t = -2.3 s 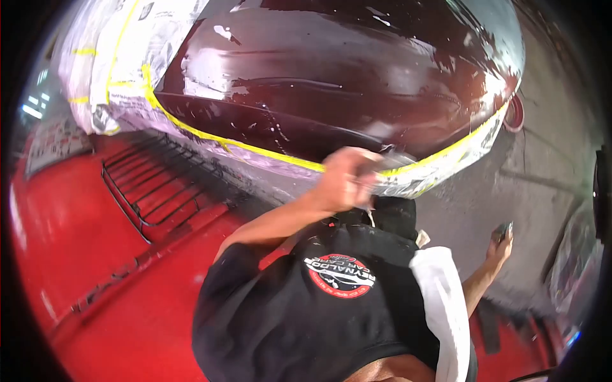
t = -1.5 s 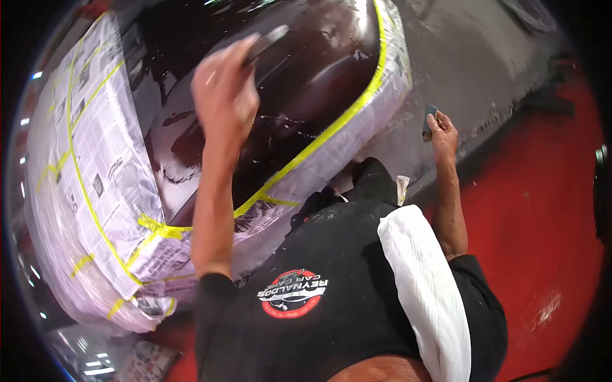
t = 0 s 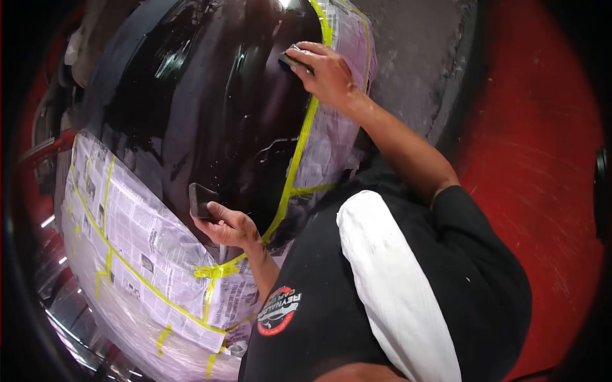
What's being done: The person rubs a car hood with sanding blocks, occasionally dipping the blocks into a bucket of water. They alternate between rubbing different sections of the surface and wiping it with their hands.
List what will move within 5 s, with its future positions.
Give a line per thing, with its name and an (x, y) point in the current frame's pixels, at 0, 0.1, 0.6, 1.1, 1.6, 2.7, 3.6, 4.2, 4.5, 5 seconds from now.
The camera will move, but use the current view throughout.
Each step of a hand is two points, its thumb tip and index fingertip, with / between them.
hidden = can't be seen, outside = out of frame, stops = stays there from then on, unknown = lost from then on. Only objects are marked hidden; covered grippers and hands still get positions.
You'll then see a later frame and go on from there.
small block wrapped in blue-gray sandpaper: (292, 59) (290, 57) (281, 103) (288, 60) (289, 52) (290, 62) (287, 48) (273, 34) (269, 42) (277, 35)
right hand: (295, 64)/(290, 47) (293, 67)/(287, 52) (289, 93)/(280, 80) (291, 67)/(285, 55) (293, 65)/(285, 51) (298, 73)/(286, 61) (293, 58)/(285, 48) (274, 41)/(267, 31) (273, 49)/(267, 38) (279, 44)/(270, 35)

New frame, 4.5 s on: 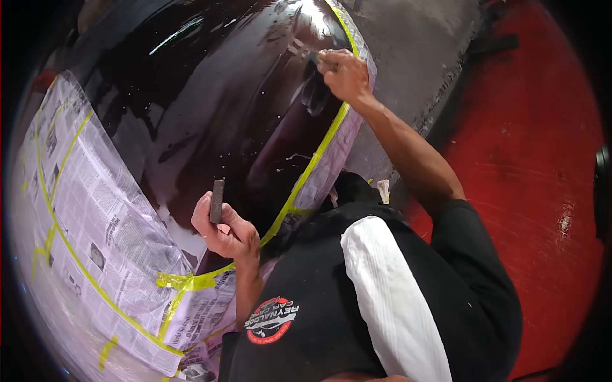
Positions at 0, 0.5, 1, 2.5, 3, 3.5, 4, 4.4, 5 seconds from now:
flat dark brown rubber block: (217, 202) (216, 198) (209, 197) (216, 201) (214, 198) (215, 197) (247, 105) (325, 59) (231, 197)
small block wrapped in blue-gray sandpaper: (318, 59) (327, 57) (326, 61) (321, 54) (327, 60) (307, 77) (321, 52) (384, 93) (309, 87)
left hand: (219, 201)/(203, 193) (219, 200)/(204, 193) (217, 200)/(202, 193) (220, 202)/(205, 197) (221, 198)/(206, 193) (221, 196)/(206, 190) (244, 113)/(241, 90) (307, 57)/(328, 50) (227, 212)/(228, 189)
right hand: (319, 67)/(318, 55) (326, 65)/(321, 54) (327, 73)/(318, 61) (323, 69)/(316, 57) (327, 70)/(322, 59) (319, 80)/(310, 69) (326, 66)/(318, 54) (385, 104)/(382, 87) (317, 90)/(309, 76)

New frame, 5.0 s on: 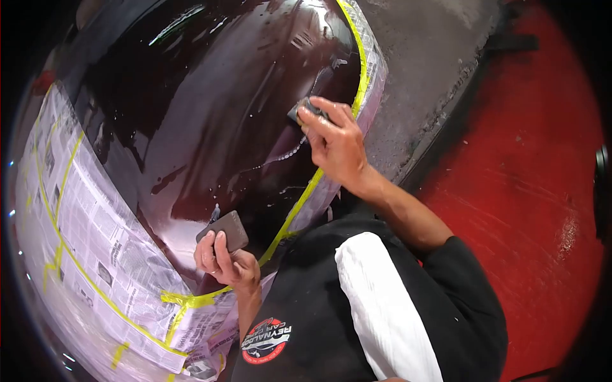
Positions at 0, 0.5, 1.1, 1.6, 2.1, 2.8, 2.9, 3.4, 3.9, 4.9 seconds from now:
flat dark brown rubber block: (223, 235) (229, 228) (227, 229) (228, 229) (227, 225) (360, 55) (356, 67) (249, 210) (241, 212) (238, 212)
small block wrapped in blue-gray sandpaper: (303, 112) (316, 75) (307, 90) (320, 68) (308, 130) (375, 121) (389, 128) (312, 140) (336, 87) (322, 134)
left hand: (220, 247)/(218, 231) (225, 241)/(224, 223) (225, 241)/(222, 225) (225, 241)/(223, 225) (227, 239)/(222, 225) (340, 56)/(361, 49) (338, 66)/(357, 61) (241, 220)/(250, 201) (235, 223)/(241, 206) (232, 223)/(236, 206)
right hand: (313, 113)/(303, 98) (322, 84)/(317, 70) (314, 90)/(308, 78) (324, 84)/(316, 71) (323, 126)/(317, 113) (374, 120)/(379, 107) (387, 126)/(391, 117) (320, 146)/(313, 133) (334, 96)/(335, 83) (324, 130)/(322, 118)

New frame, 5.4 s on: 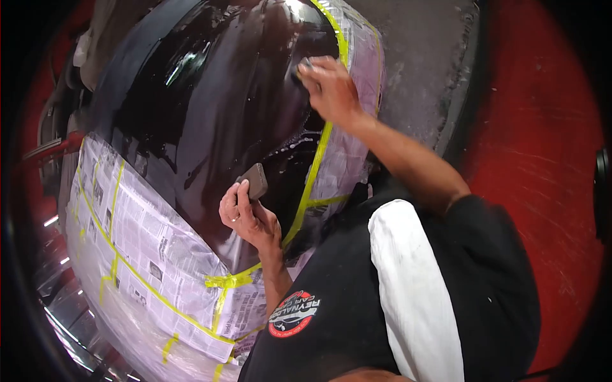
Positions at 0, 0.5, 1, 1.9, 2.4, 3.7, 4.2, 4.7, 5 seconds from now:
flat dark brown rubber block: (250, 183) (249, 184) (243, 191) (241, 195) (242, 194) (246, 188) stops
small block wrapped in blue-gray sandpaper: (302, 71) (304, 68) (293, 93) (303, 80) (308, 64) (305, 90) (294, 61) (300, 102) (294, 94)
left hand: (248, 200)/(245, 180) (248, 200)/(240, 181) (246, 202)/(233, 186) (246, 203)/(232, 189) (247, 203)/(232, 189) (249, 202)/(238, 183) (249, 203)/(239, 180) (246, 202)/(236, 180) (244, 201)/(234, 182)
right hand: (307, 80)/(301, 70) (316, 83)/(302, 74) (299, 88)/(292, 81) (308, 78)/(302, 69) (307, 74)/(304, 65) (310, 90)/(301, 82) (304, 74)/(295, 65) (306, 94)/(300, 84) (304, 89)/(296, 78)

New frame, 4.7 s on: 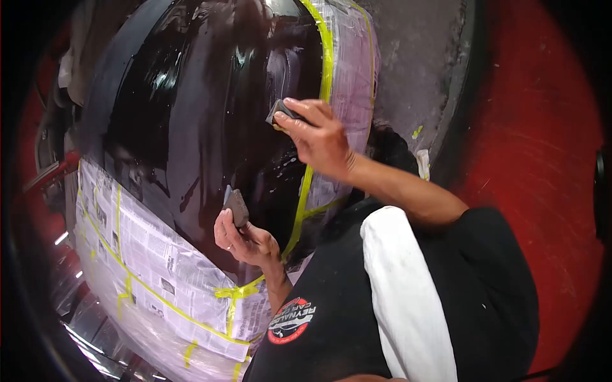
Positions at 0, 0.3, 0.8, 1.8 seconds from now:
small block wrapped in blue-gray sandpaper: (281, 115) (274, 106) (290, 59) (269, 120)
right hand: (287, 105)/(279, 95) (284, 99)/(273, 88) (292, 68)/(287, 56) (276, 111)/(267, 100)

